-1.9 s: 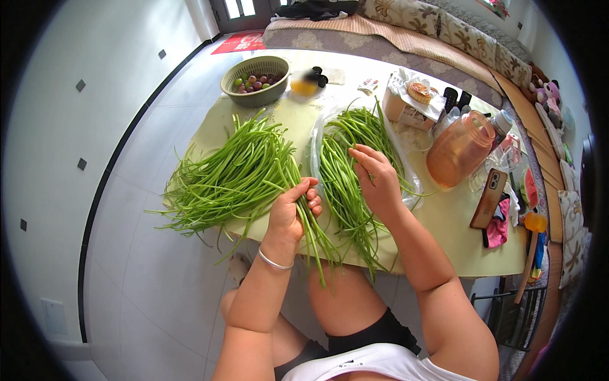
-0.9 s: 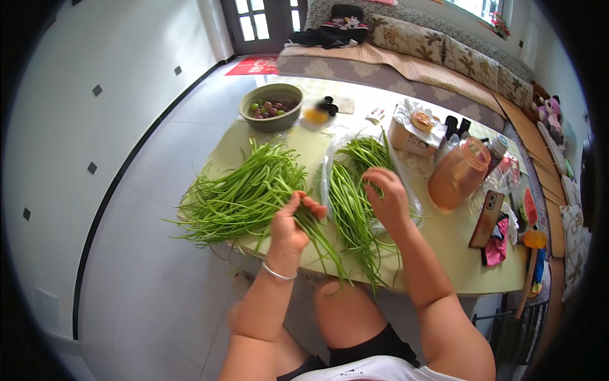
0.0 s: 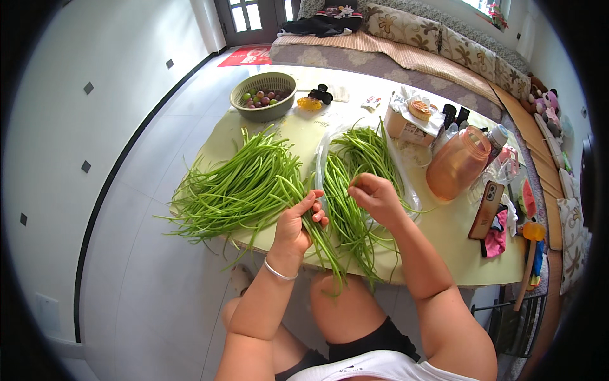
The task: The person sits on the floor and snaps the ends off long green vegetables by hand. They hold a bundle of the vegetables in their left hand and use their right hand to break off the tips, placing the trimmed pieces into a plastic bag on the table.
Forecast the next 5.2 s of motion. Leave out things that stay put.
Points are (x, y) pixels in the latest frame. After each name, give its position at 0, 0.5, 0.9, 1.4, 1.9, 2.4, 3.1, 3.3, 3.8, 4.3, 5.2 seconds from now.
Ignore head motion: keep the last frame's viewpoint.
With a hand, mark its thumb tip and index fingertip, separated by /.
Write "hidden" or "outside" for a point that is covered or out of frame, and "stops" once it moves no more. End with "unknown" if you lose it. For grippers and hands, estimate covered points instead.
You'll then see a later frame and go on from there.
left hand: (310, 192)/(318, 192) (303, 191)/(311, 199) (309, 192)/(319, 196) (304, 193)/(315, 186) (306, 191)/(316, 185) (311, 194)/(320, 192) (306, 193)/(316, 185) (302, 194)/(312, 188) (302, 195)/(310, 191) (295, 190)/(304, 183) (309, 196)/(311, 192)
right hand: (351, 190)/(352, 192) (357, 181)/(360, 180) (383, 170)/(385, 165) (337, 214)/(337, 208) (379, 169)/(381, 160) (369, 176)/(373, 175) (341, 202)/(344, 196) (367, 174)/(371, 163) (357, 184)/(352, 175) (346, 200)/(342, 188) (356, 190)/(348, 182)

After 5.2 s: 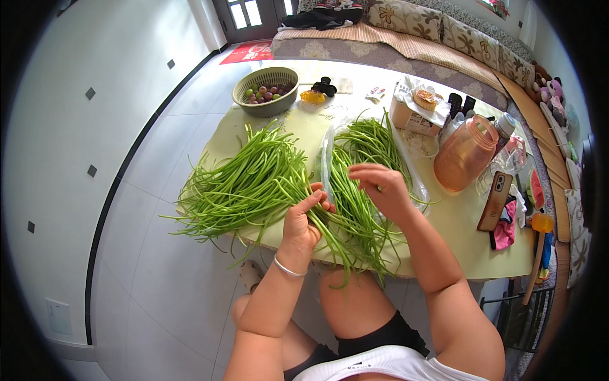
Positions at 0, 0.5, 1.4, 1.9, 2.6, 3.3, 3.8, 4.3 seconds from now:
bundle of long green vegetable stalks: (318, 217) (314, 216) (314, 215) (307, 211) (315, 214) stops
left hand: (315, 190)/(317, 186) (304, 187)/(307, 186) (307, 188)/(311, 182) (292, 182)/(300, 175) (303, 187)/(308, 190) (309, 189)/(311, 189) stops
right hand: (363, 183)/(354, 175) (358, 188)/(366, 186) (343, 211)/(344, 206) (386, 171)/(392, 171) (357, 200)/(372, 199) (368, 202)/(382, 199) (371, 174)/(376, 175) (362, 208)/(378, 215)

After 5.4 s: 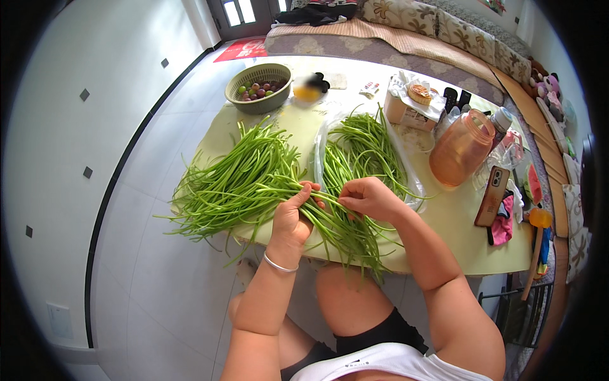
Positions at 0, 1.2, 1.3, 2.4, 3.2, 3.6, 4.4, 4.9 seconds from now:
left hand: (308, 186)/(312, 186) (311, 191)/(312, 188) (311, 191)/(313, 188) (310, 187)/(324, 179) (317, 193)/(320, 183) (312, 188)/(316, 186) (310, 185)/(313, 186) (306, 186)/(310, 187)
right hand: (341, 203)/(342, 207) (366, 170)/(356, 164) (366, 169)/(357, 165) (359, 165)/(360, 164) (334, 201)/(339, 194) (354, 185)/(361, 182) (345, 190)/(359, 185) (350, 194)/(360, 192)

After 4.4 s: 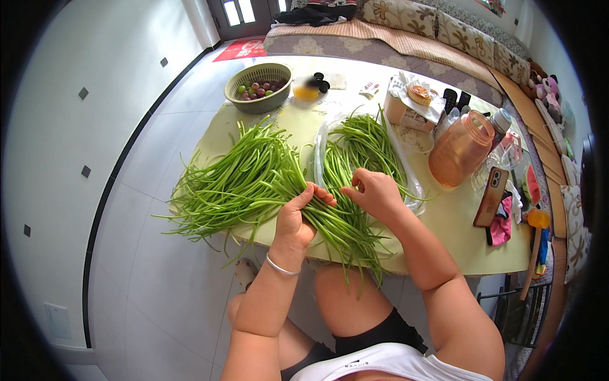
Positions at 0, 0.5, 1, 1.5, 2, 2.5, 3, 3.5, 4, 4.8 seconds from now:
bundle of long green vegetable stalks: (315, 211) (313, 214) (315, 214) (316, 216) (289, 214) (307, 215) (319, 212) (310, 215) (309, 217) (314, 213)
left hand: (310, 185)/(312, 186) (306, 187)/(310, 187) (308, 187)/(312, 187) (309, 188)/(313, 189) (273, 181)/(281, 179) (299, 183)/(307, 181) (312, 186)/(319, 184) (296, 183)/(307, 184) (301, 186)/(306, 186) (309, 188)/(315, 189)
right hand: (344, 190)/(358, 186) (349, 194)/(359, 192) (357, 169)/(359, 174) (351, 177)/(358, 166) (349, 188)/(360, 184) (359, 173)/(364, 172) (345, 187)/(348, 178) (338, 200)/(348, 192) (351, 184)/(353, 183) (338, 213)/(342, 209)

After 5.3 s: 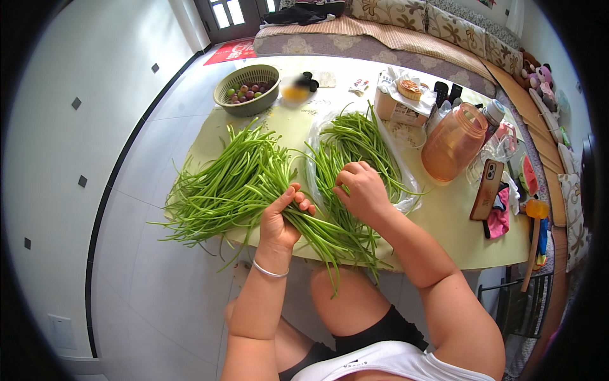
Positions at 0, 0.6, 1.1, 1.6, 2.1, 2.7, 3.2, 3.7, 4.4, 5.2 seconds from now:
left hand: (288, 188)/(295, 185) (299, 187)/(302, 187) (300, 192)/(302, 184) stops
right hand: (335, 188)/(343, 185) (321, 217)/(331, 213) (348, 181)/(357, 181) (328, 200)/(337, 200) (346, 185)/(353, 182) (326, 210)/(330, 200) (338, 195)/(342, 182) (334, 194)/(341, 186) (336, 181)/(339, 176) (355, 176)/(362, 175)

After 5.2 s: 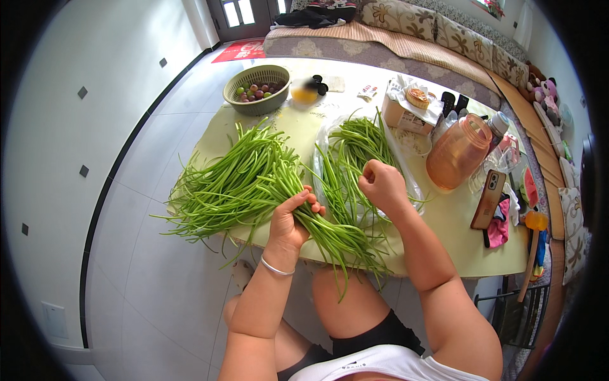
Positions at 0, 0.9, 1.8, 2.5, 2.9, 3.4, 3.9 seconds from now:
right hand: (361, 180)/(367, 180) (336, 201)/(334, 190) (350, 179)/(352, 169) (344, 189)/(350, 187) (339, 194)/(345, 188) (347, 183)/(356, 184) (350, 180)/(356, 179)

